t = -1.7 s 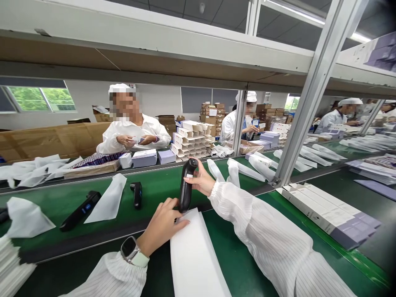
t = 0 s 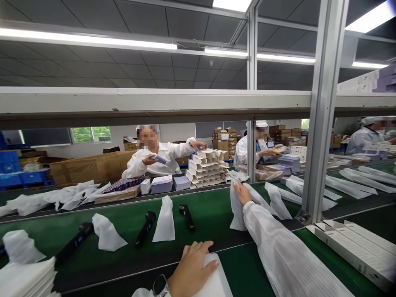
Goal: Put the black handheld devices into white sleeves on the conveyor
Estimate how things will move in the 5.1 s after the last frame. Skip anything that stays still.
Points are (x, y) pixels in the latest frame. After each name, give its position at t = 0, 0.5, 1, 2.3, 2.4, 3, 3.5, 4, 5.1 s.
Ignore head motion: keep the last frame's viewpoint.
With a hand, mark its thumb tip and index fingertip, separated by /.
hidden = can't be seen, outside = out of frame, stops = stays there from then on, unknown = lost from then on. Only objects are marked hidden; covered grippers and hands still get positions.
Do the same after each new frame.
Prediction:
black handheld device: (186, 216) (186, 216) (186, 216) (204, 223) (200, 225) hidden hidden hidden hidden
black handheld device: (145, 228) (145, 228) (145, 228) (145, 228) (145, 228) (145, 228) (210, 210) (221, 210) (198, 227)
white foam sleeve: (237, 206) (265, 205) (265, 205) (265, 205) (265, 205) (265, 205) (265, 205) (265, 205) hidden
white foam sleeve: (214, 279) (214, 279) (214, 279) (207, 284) (204, 275) (239, 202) (282, 197) stops
white foam sleeve: hidden hidden hidden hidden hidden outside outside outside (220, 282)
left hand: (217, 260)/(217, 246) (210, 264)/(212, 252) (203, 261)/(204, 260) (209, 252)/(197, 259) (207, 241)/(197, 251) (203, 256)/(198, 257) (201, 256)/(195, 265) (203, 253)/(204, 259) (206, 238)/(198, 246)
right hand: (234, 184)/(232, 189) (219, 232)/(214, 219) unknown

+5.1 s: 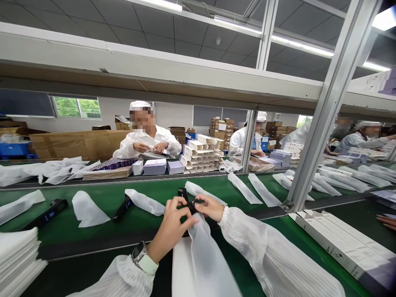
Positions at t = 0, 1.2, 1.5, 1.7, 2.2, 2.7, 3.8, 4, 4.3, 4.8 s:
black handheld device: (183, 195) (201, 191) (206, 188) (198, 195) (197, 196) (187, 206) hidden hidden hidden hidden
white foam sleeve: (209, 257) (246, 194) (246, 194) (246, 194) (246, 194) (246, 194) (246, 194) (246, 194) (246, 194) hidden
white foam sleeve: (181, 268) (188, 250) (192, 269) (191, 267) (189, 266) (189, 252) (213, 195) (212, 181) (268, 187) (268, 187)
left hand: (197, 219)/(189, 225) (190, 233)/(189, 235) (192, 230)/(188, 236) (191, 230)/(187, 233) (191, 228)/(189, 232) (192, 217)/(185, 227) (192, 230)/(187, 225) (191, 237)/(188, 227) (192, 222)/(188, 226) (205, 258)/(205, 235)
right hand: (195, 203)/(196, 204) (200, 198)/(201, 191) (204, 187)/(213, 174) (197, 192)/(207, 173) (196, 194)/(205, 174) (191, 202)/(188, 201) (208, 182)/(207, 186) (213, 182)/(212, 181) (207, 186)/(209, 181) unknown

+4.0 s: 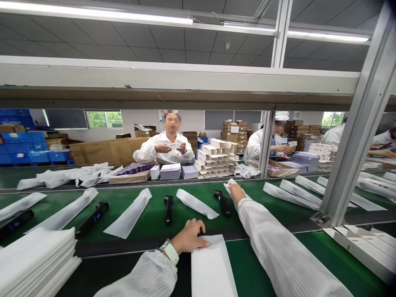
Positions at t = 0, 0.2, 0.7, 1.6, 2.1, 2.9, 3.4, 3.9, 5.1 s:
black handheld device: (222, 202) hidden hidden (250, 196) (219, 208) hidden hidden hidden hidden
white foam sleeve: (230, 188) (299, 198) stops
white foam sleeve: (212, 267) (212, 267) (212, 267) outside outside (228, 294) (224, 212) (288, 209) (288, 209)
white foam sleeve: hidden hidden hidden hidden hidden outside outside (212, 276) (239, 267)
left hand: (210, 247)/(206, 236) (210, 230)/(205, 235) (228, 273)/(225, 247) (214, 245)/(215, 246) (216, 244)/(211, 248) (210, 220)/(203, 228) (210, 257)/(203, 250) (210, 246)/(206, 250) (203, 213)/(201, 218)
right hand: (230, 187)/(228, 187) (223, 192)/(224, 186) unknown

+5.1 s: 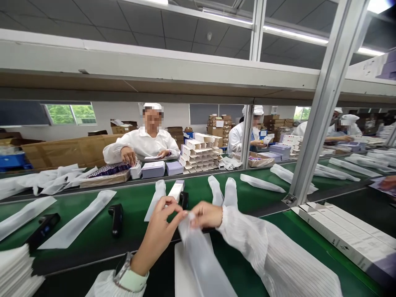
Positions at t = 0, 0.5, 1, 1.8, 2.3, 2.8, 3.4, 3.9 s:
black handheld device: (184, 200) (184, 200) (205, 204) (189, 211) hidden hidden hidden hidden
black handheld device: (116, 219) (116, 219) (116, 219) (116, 219) (116, 219) (116, 219) (177, 197) hidden
white foam sleeve: (203, 260) (209, 193) (222, 190) stops
white foam sleeve: (184, 274) (184, 274) (197, 275) (196, 294) (162, 290) (194, 233) (214, 196) (214, 196)
white foam sleeve: hidden hidden hidden hidden (207, 282) (207, 282) (194, 270) (199, 290)
left hand: (184, 208)/(183, 213) (195, 242)/(188, 242) (192, 237)/(192, 240) (192, 234)/(189, 241) (184, 211)/(182, 222) (193, 243)/(190, 239) (191, 237)/(191, 236) (194, 239)/(190, 241)
right hand: (194, 220)/(190, 221) (210, 175)/(209, 174) (201, 197)/(204, 190) (195, 197)/(198, 181) (192, 226)/(188, 226) unknown

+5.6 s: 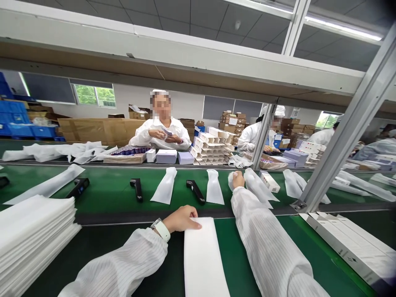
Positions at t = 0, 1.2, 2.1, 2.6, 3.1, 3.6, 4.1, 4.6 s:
black handheld device: (196, 191) (211, 188) hidden hidden hidden hidden hidden hidden
black handheld device: (137, 189) (137, 189) (137, 189) (137, 189) (137, 189) (211, 177) (224, 187) (223, 186)
white foam sleeve: (204, 258) (208, 264) (216, 258) (233, 188) (247, 182) stops
left hand: (203, 227)/(197, 223) (201, 218)/(200, 221) (204, 197)/(200, 207) (213, 224)/(208, 220) (206, 229)/(205, 224) (200, 231)/(197, 232) (205, 229)/(197, 223) (205, 224)/(204, 224)

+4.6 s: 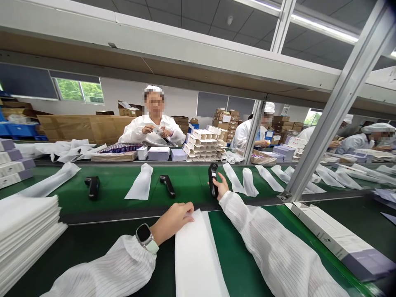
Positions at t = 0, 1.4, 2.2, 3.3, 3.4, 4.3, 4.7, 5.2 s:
black handheld device: (168, 185) (168, 185) (206, 179) hidden hidden hidden hidden hidden
black handheld device: (92, 186) (92, 186) (92, 186) (92, 186) (92, 186) (208, 166) (217, 174) (187, 181)
white foam sleeve: (197, 255) (224, 183) (269, 181) stops
white foam sleeve: hidden (195, 244) (196, 244) (223, 172) (226, 173) (244, 182) stops
white foam sleeve: hidden hidden hidden (192, 241) (192, 241) (193, 247) (192, 252) (193, 246)
left hand: (195, 217)/(195, 217) (201, 211)/(189, 216) (194, 215)/(191, 219) (193, 202)/(187, 205) (192, 222)/(185, 217) (193, 216)/(189, 218) (197, 209)/(193, 214) (192, 213)/(193, 207)
right hand: (212, 178)/(219, 172) (229, 160)/(226, 162) (203, 178)/(211, 162) (235, 151)/(229, 153) (237, 154)/(232, 156) (197, 169)/(204, 162) (203, 178)/(214, 161) (201, 179)/(210, 166)

